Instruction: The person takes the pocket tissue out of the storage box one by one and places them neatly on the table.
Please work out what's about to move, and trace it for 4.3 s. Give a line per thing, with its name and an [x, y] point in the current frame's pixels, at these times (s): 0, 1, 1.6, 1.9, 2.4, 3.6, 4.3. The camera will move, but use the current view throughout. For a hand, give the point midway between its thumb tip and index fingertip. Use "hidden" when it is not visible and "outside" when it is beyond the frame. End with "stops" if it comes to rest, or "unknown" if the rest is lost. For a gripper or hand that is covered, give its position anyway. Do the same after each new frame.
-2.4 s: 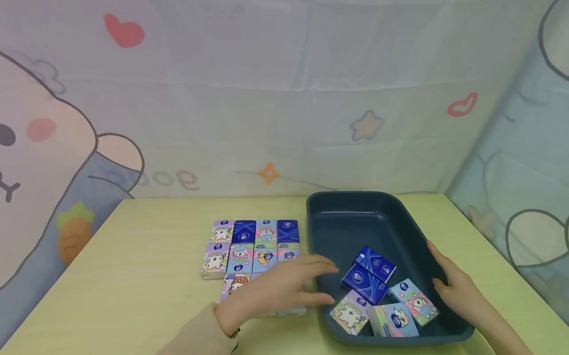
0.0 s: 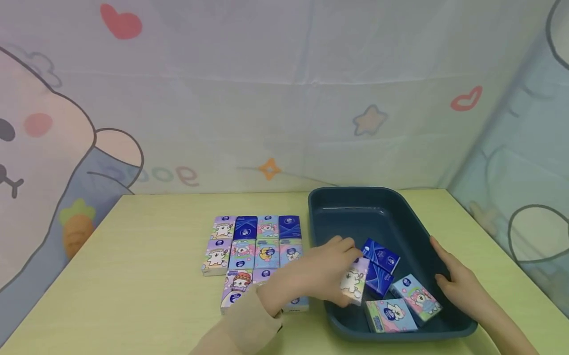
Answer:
purple tissue pack with white cartoon animal: [354, 280] [280, 272] [234, 271] [213, 279] [208, 284] stops
left hand: [349, 272] [285, 266] [241, 265] [224, 270] [217, 276] stops

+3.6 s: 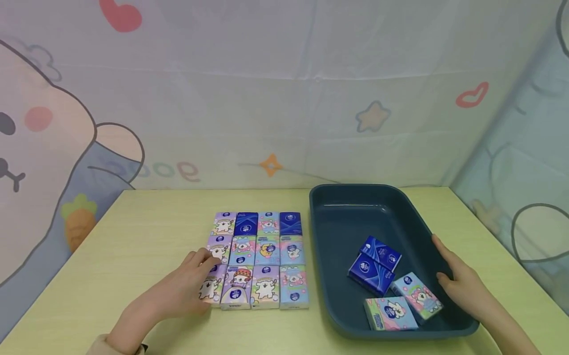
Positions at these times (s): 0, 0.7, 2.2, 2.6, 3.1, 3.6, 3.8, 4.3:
left hand: [218, 275] [219, 276] [319, 271] [360, 267] [367, 267] [365, 274] [363, 271] [360, 272]

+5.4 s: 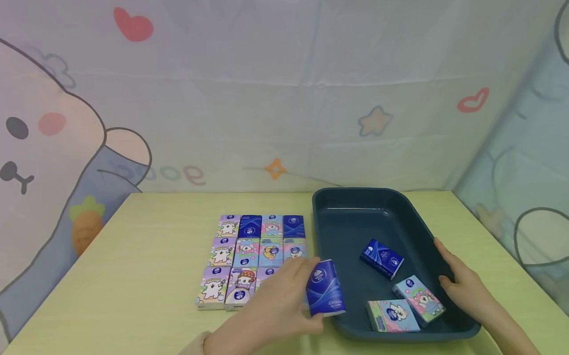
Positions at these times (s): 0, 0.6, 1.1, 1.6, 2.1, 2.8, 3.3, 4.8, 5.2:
dark blue tissue pack: [325, 288] [309, 309] [303, 325] [302, 329] [300, 329] [300, 329] [307, 343] stops
left hand: [318, 279] [306, 300] [305, 319] [305, 324] [303, 322] [305, 316] [311, 285] [370, 251] [377, 250]

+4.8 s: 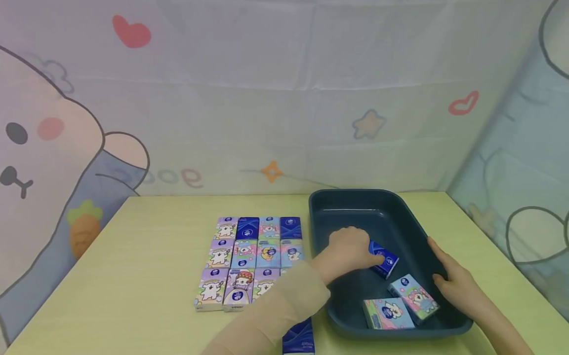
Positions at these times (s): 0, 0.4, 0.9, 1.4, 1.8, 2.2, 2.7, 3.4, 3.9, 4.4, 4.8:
dark blue tissue pack: [380, 259] [382, 259] [385, 258] [382, 264] [387, 263] [390, 262] [393, 261] [386, 248] [369, 262] [335, 278] [303, 294]
left hand: [366, 251] [373, 250] [375, 261] [388, 252] [381, 256] [382, 257] [389, 257] [377, 245] [361, 257] [330, 270] [304, 286]

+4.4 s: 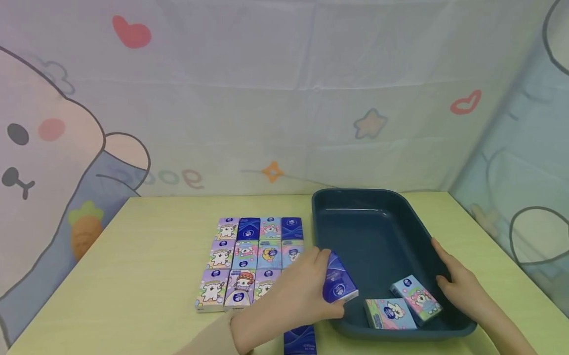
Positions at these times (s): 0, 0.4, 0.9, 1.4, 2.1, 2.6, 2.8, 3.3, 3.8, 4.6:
dark blue tissue pack: [337, 279] [306, 296] [282, 315] [270, 323] [270, 329] [270, 329] [270, 329] [270, 329] [274, 338] [274, 338]
left hand: [332, 271] [306, 287] [286, 307] [279, 316] [281, 324] [281, 322] [281, 322] [278, 320] [296, 311] [360, 286]

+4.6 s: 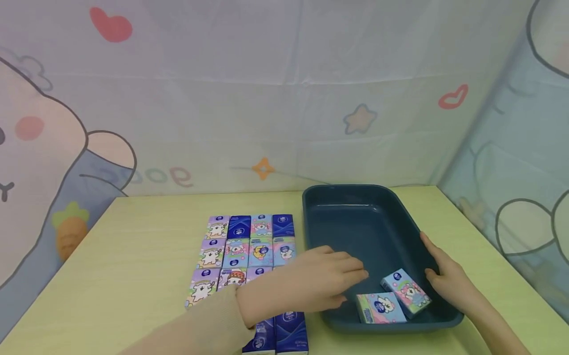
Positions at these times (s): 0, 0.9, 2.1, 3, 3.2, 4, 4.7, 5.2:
pastel blue and pink cartoon tissue pack: [380, 308] [383, 312] [380, 310] [337, 282] [318, 286] [239, 308] [226, 324] [229, 327]
left hand: [351, 282] [381, 297] [379, 301] [334, 274] [316, 277] [247, 297] [244, 316] [246, 321]

